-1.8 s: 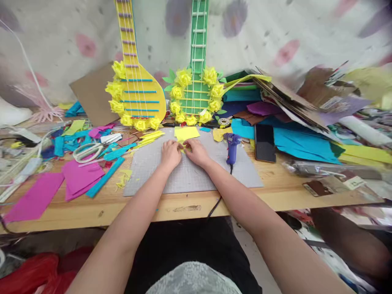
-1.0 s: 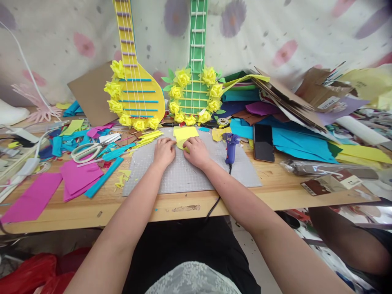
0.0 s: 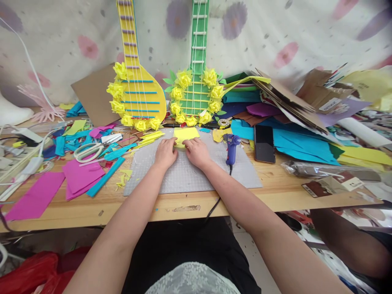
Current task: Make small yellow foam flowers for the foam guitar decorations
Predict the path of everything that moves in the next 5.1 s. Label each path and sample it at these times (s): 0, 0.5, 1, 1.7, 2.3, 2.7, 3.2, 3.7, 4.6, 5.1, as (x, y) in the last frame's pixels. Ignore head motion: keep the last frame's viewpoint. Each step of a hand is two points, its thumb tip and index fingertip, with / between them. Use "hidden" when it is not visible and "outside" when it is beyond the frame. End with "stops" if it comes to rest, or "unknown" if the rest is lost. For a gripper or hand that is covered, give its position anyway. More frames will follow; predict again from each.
left hand: (174, 150)/(178, 139) (175, 150)/(178, 142) (177, 147)/(176, 141) (176, 147)/(174, 139) (175, 149)/(175, 141) (176, 149)/(179, 149) (179, 149)/(179, 148) (174, 149)/(174, 144) (179, 144)/(184, 135) (179, 146)/(178, 137)
right hand: (189, 149)/(183, 146) (191, 150)/(186, 145) (189, 147)/(187, 143) (189, 147)/(187, 143) (189, 147)/(188, 146) (188, 147)/(187, 147) (189, 149)/(188, 146) (194, 148)/(190, 144) (197, 142)/(199, 137) (190, 147)/(188, 137)

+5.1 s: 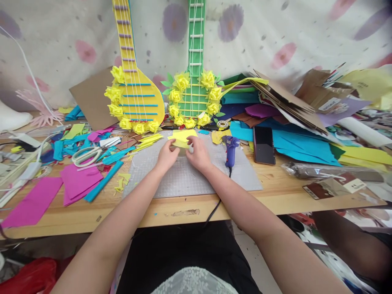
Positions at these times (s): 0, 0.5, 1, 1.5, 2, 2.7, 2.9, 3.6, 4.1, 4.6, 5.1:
small yellow craft sheet: (181, 143) (181, 150) stops
left hand: (177, 149)/(176, 140) (172, 154)/(176, 146) (171, 155)/(174, 145) (172, 154)/(171, 144) (173, 152)/(171, 145) (172, 153)/(170, 147) (173, 152)/(175, 150) (180, 151)/(177, 153) (169, 154)/(172, 148) (176, 152)/(172, 145) (176, 150)/(177, 149)

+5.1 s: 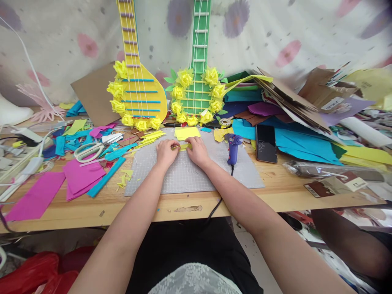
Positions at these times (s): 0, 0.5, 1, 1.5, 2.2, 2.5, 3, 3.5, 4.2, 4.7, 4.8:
left hand: (179, 147)/(179, 146) (174, 149)/(176, 148) (174, 150)/(176, 149) (183, 150)/(179, 149) (182, 146)/(182, 148) (185, 149)/(184, 150) (189, 146)/(187, 148) (191, 148)/(188, 150) (191, 149)/(188, 151) (191, 143)/(189, 147) (190, 144)/(189, 148)
right hand: (189, 147)/(185, 143) (190, 148)/(187, 147) (190, 147)/(188, 147) (185, 150)/(185, 148) (189, 141)/(190, 136) (190, 140)/(192, 135) (186, 142)/(190, 136) (185, 143)/(191, 137) (189, 137)/(194, 134) (190, 137)/(193, 134) (193, 136)/(197, 133)

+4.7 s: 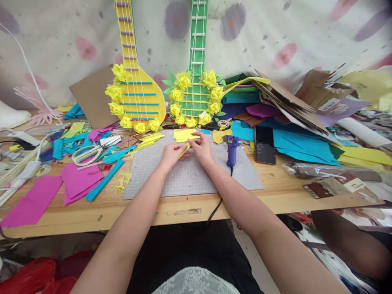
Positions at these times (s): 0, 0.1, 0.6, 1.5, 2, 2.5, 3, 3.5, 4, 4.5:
small yellow craft sheet: (185, 149) (186, 149) (187, 146) (185, 144) (155, 133) (150, 134) (152, 133) (151, 136) (151, 136) hidden
left hand: (190, 145)/(188, 149) (189, 146)/(187, 150) (184, 148)/(184, 152) (179, 144)/(175, 144) (150, 137)/(147, 133) (145, 138)/(142, 133) (146, 135)/(143, 130) (137, 134)/(138, 131) (144, 144)/(147, 138) (163, 152)/(167, 146)
right hand: (189, 139)/(192, 136) (192, 138)/(196, 135) (194, 133)/(194, 135) (191, 138)/(195, 137) (195, 137)/(197, 137) (193, 139)/(196, 138) (193, 140)/(195, 139) (193, 142)/(194, 140) (192, 143)/(193, 140) (190, 139)/(187, 135)

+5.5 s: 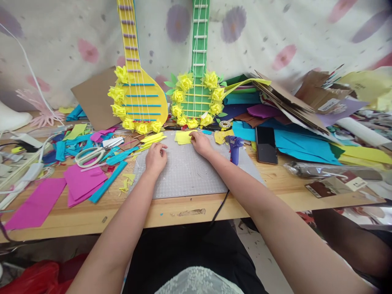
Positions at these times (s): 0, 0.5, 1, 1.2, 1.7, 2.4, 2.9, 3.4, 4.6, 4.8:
small yellow craft sheet: (184, 137) (185, 132) (180, 153) stops
left hand: (163, 152)/(167, 148) (162, 152)/(164, 144) (174, 158)/(174, 157) (172, 158)/(174, 156) (170, 152)/(162, 144) (171, 151)/(161, 143) (170, 152)/(161, 145) (171, 151)/(170, 151) (170, 152)/(165, 149) (170, 155)/(166, 149)
right hand: (193, 140)/(189, 136) (194, 137)/(189, 134) (187, 158)/(186, 149) (190, 154)/(189, 148) (190, 151)/(190, 147) (192, 152)/(191, 150) (191, 152)/(190, 151) (191, 151)/(191, 151) (198, 152)/(193, 146) (198, 153)/(193, 145)

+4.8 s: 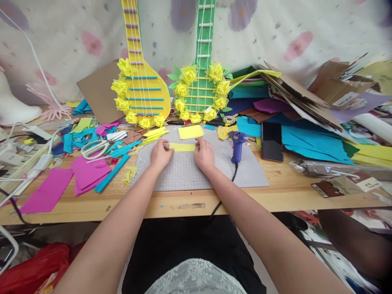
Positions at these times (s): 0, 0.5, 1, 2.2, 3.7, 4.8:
small yellow craft sheet: (182, 147) (180, 149) (180, 138) (182, 144) stops
left hand: (172, 149)/(168, 143) (172, 149)/(176, 145) (177, 143)/(174, 137) (178, 151)/(178, 149) (181, 150)/(182, 148) (167, 151)/(178, 144)
right hand: (199, 148)/(195, 140) (188, 147)/(183, 145) (188, 146)/(182, 146) (188, 147)/(184, 142) (186, 148)/(184, 148) (195, 145)/(188, 144)

